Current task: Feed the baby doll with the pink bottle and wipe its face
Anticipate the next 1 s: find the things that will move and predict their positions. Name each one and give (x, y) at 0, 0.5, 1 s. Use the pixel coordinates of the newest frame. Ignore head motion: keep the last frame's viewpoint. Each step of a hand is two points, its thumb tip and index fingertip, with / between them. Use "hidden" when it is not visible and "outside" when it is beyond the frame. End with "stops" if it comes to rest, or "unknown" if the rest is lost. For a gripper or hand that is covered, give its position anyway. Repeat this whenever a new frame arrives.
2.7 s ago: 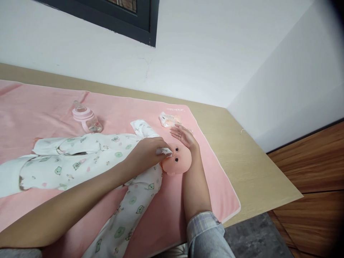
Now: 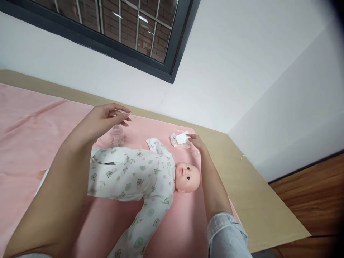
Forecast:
left hand: (130, 115)/(130, 114) (109, 128)/(107, 115) (124, 138)/(120, 131)
right hand: (188, 139)/(186, 135) (199, 144)/(199, 140) (193, 153)/(200, 147)

